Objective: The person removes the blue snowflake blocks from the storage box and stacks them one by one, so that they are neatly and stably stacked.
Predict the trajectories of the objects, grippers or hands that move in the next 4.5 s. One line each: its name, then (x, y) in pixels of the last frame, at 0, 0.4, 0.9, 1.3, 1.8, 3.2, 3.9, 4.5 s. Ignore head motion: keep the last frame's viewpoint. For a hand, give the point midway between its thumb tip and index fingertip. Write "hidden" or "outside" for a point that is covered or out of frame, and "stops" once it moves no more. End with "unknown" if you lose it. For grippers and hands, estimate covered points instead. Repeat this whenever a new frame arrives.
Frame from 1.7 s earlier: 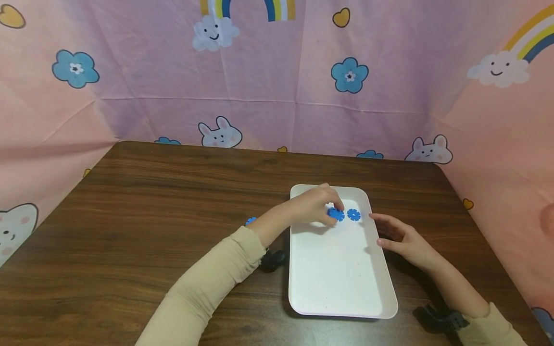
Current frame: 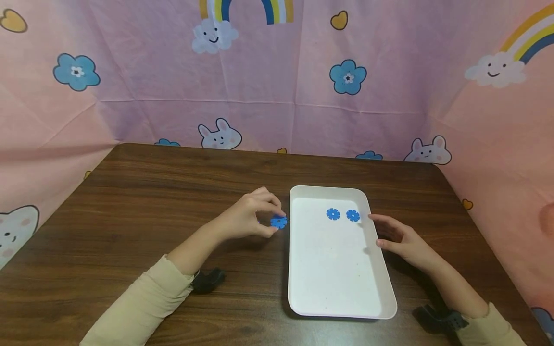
blue snowflake block: (279, 222) (265, 220) (255, 223) stops
left hand: (272, 224) (258, 224) (249, 225) (247, 225) (247, 226) (251, 219) (284, 211) (308, 213)

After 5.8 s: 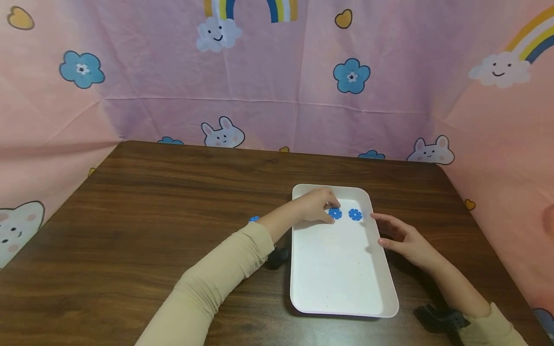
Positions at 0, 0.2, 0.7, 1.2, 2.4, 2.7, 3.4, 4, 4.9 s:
blue snowflake block: (335, 213) (334, 215) (333, 217) (336, 216) (315, 212) (304, 212) (274, 215) (258, 217) (257, 221)
left hand: (328, 215) (328, 217) (327, 218) (330, 218) (308, 214) (297, 214) (265, 215) (250, 218) (248, 222)

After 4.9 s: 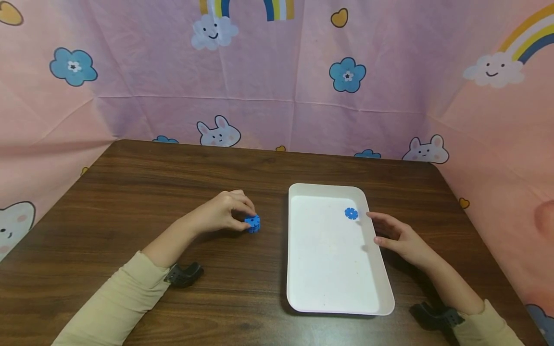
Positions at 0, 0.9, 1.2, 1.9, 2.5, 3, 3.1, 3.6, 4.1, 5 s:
left hand: (244, 222) (243, 222) (244, 223) (244, 223) (253, 214) (290, 214) (296, 214) (322, 216) (337, 217) (342, 217)

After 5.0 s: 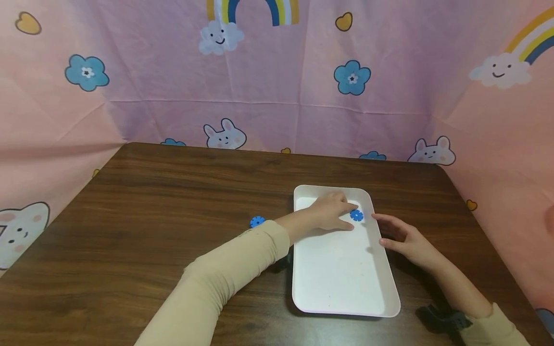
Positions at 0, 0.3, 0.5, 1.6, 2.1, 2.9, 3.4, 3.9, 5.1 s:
blue snowflake block: (357, 215) (356, 217) (356, 219) (352, 222) (352, 218) (340, 214) (316, 211) (290, 210) (260, 219)
left hand: (347, 218) (347, 219) (347, 221) (344, 224) (344, 219) (332, 215) (308, 212) (282, 212) (253, 220)

